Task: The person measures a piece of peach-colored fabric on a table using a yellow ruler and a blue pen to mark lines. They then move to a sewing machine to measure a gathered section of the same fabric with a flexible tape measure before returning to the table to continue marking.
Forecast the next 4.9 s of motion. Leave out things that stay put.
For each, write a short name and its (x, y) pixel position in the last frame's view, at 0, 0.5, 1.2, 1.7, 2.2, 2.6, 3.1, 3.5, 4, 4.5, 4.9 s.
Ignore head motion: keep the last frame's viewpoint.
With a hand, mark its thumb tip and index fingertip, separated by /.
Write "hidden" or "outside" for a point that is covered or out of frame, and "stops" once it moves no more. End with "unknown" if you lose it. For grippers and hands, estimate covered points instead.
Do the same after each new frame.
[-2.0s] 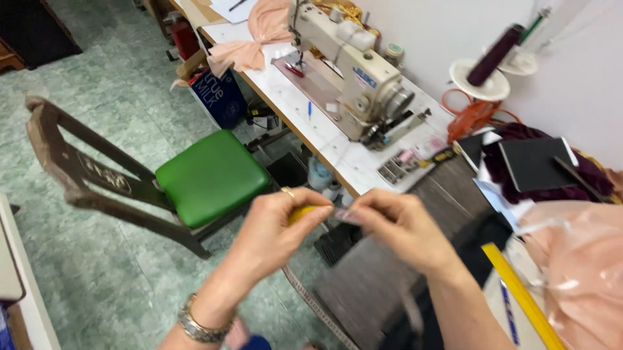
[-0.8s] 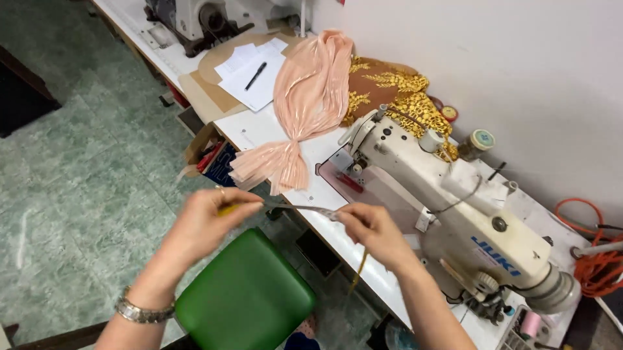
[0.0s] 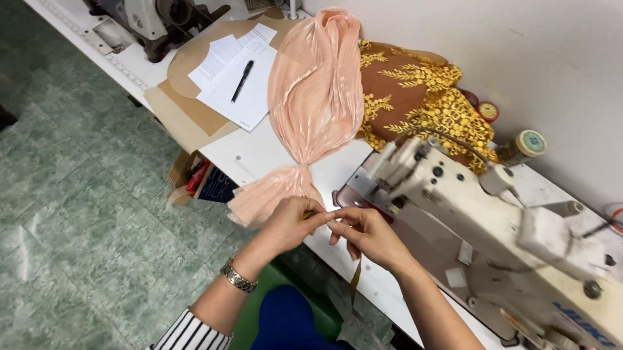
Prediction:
flexible tape measure: (355, 277) (308, 212) (322, 220) (317, 209) (317, 213) (297, 209) (294, 209) (295, 165) stops
gathered pleated peach fabric: (311, 112) (311, 112) (311, 112) (314, 122) (306, 120) stops
left hand: (330, 215)/(330, 220) (294, 168)/(294, 174) (301, 172)/(299, 167) (295, 162)/(300, 158) (285, 162)/(278, 165) (291, 163)/(286, 162) (290, 166)/(292, 162) (291, 165)/(295, 163) stops
right hand: (330, 226)/(323, 218) (300, 174)/(298, 171) (329, 177)/(328, 177) (310, 166)/(306, 168) (319, 168)/(321, 176) (294, 167)/(292, 164) (293, 168)/(294, 163) (287, 173)/(291, 166) (289, 167)/(288, 161) (289, 168)/(291, 162) (285, 170)/(287, 162)

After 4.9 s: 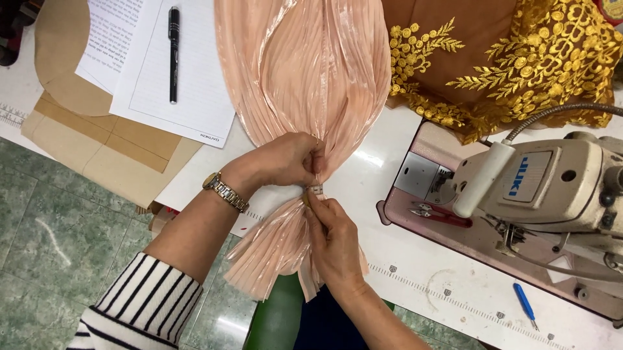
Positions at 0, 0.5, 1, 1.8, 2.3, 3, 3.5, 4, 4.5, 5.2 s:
flexible tape measure: (314, 192) (316, 192) (312, 203) (321, 218) stops
right hand: (309, 211)/(307, 191) (311, 211)/(308, 191) (330, 199)/(323, 198) (321, 192)/(326, 192) (320, 194)/(327, 195) (321, 199)/(329, 200) (333, 191)/(334, 194) stops

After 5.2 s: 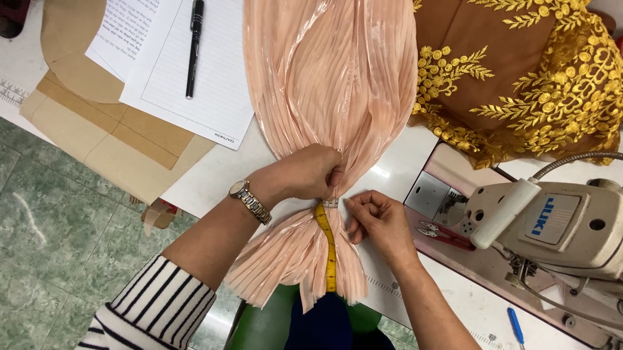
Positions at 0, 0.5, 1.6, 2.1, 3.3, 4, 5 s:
flexible tape measure: (329, 236) (330, 237) (330, 239) (329, 238) (312, 261) (413, 326) outside
gathered pleated peach fabric: (331, 111) (331, 112) (333, 118) (337, 124) (352, 142) (422, 239) (422, 239)
left hand: (328, 200)/(331, 189) (328, 200)/(331, 189) (329, 200)/(333, 189) (330, 202)/(334, 192) (324, 227)/(326, 221) outside outside
right hand: (344, 202)/(345, 207) (345, 203)/(345, 206) (340, 210)/(342, 209) (340, 211)/(339, 200) (365, 226)/(360, 220) outside outside

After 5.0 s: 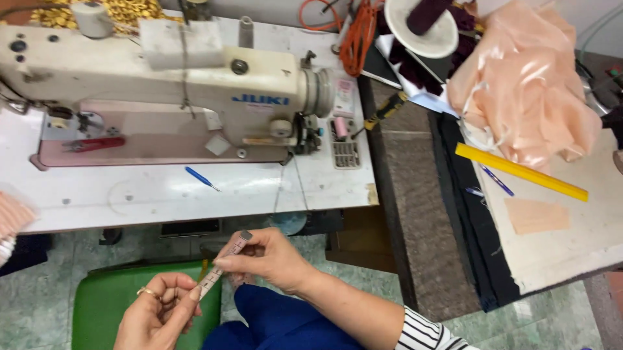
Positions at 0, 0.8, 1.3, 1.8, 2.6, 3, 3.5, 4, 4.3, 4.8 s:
flexible tape measure: (214, 273) (427, 329) (488, 295) outside (541, 94) (552, 97) (544, 151) stops
yellow ruler: (522, 172) (522, 172) (522, 172) (522, 172) (535, 170) (570, 111) (577, 217) (485, 194) (460, 222) (469, 224)
blue pen: (496, 180) (496, 180) (496, 180) (496, 180) (496, 180) (496, 180) (496, 180) (493, 175) (541, 180) (606, 229)
left hand: (194, 289)/(195, 288) outside/(433, 346) unknown
right hand: (219, 263)/(218, 264) (494, 325)/(489, 328) outside outside (574, 185)/(559, 167) (614, 152)/(605, 138) (603, 244)/(597, 224) (503, 182)/(501, 172) (545, 182)/(545, 178) (606, 226)/(604, 217)

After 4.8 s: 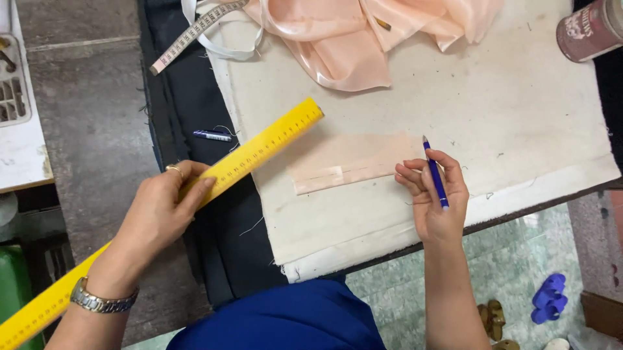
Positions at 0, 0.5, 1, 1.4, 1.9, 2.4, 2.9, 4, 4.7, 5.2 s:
yellow ruler: (200, 190) (191, 189) (204, 209) (165, 204) (178, 201) (179, 205) (180, 204) (177, 213) stops
blue pen: (435, 173) (436, 148) (454, 141) (439, 173) (417, 189) (416, 188) (414, 186) (397, 190) (401, 194) (403, 195)
left hand: (211, 182)/(211, 175) (200, 171)/(196, 175) (225, 182)/(220, 182) (249, 181)/(241, 174) (257, 183)/(252, 177) (258, 187)/(252, 181) (258, 185)/(252, 179) (259, 187)/(250, 190) stops
right hand: (427, 170)/(430, 153) (432, 137)/(419, 131) (447, 127)/(434, 123) (433, 162)/(427, 156) (404, 180)/(402, 167) (403, 176)/(398, 168) (402, 175)/(394, 167) (384, 180)/(379, 175) (388, 182)/(382, 180) (388, 185)/(383, 184)

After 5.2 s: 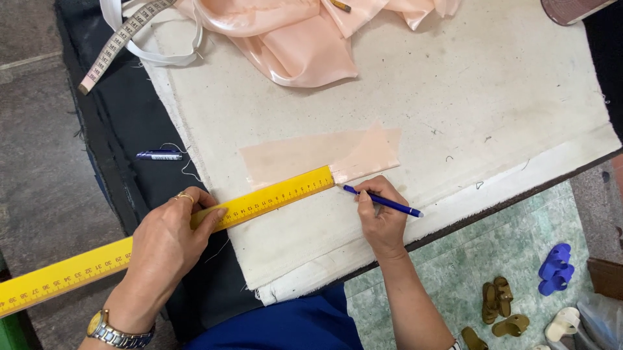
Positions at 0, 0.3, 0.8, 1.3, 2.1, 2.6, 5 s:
yellow ruler: (125, 253) (124, 253) (89, 186) (38, 248) (117, 133) stops
blue pen: (381, 200) (385, 199) (368, 167) (247, 132) (246, 130) (141, 101) (196, 101)
blue pen cap: (160, 156) (160, 156) (160, 156) (160, 156) (160, 156) (70, 122) hidden
left hand: (219, 212)/(208, 216) (219, 214)/(211, 215) (86, 179)/(82, 169) (76, 166)/(72, 149) (181, 168)/(161, 144) (78, 118)/(88, 116) (142, 124)/(129, 117)
right hand: (362, 191)/(356, 190) (369, 192)/(363, 191) (349, 155)/(342, 146) (256, 135)/(226, 119) (274, 111)/(271, 104) (167, 107)/(160, 102) unknown

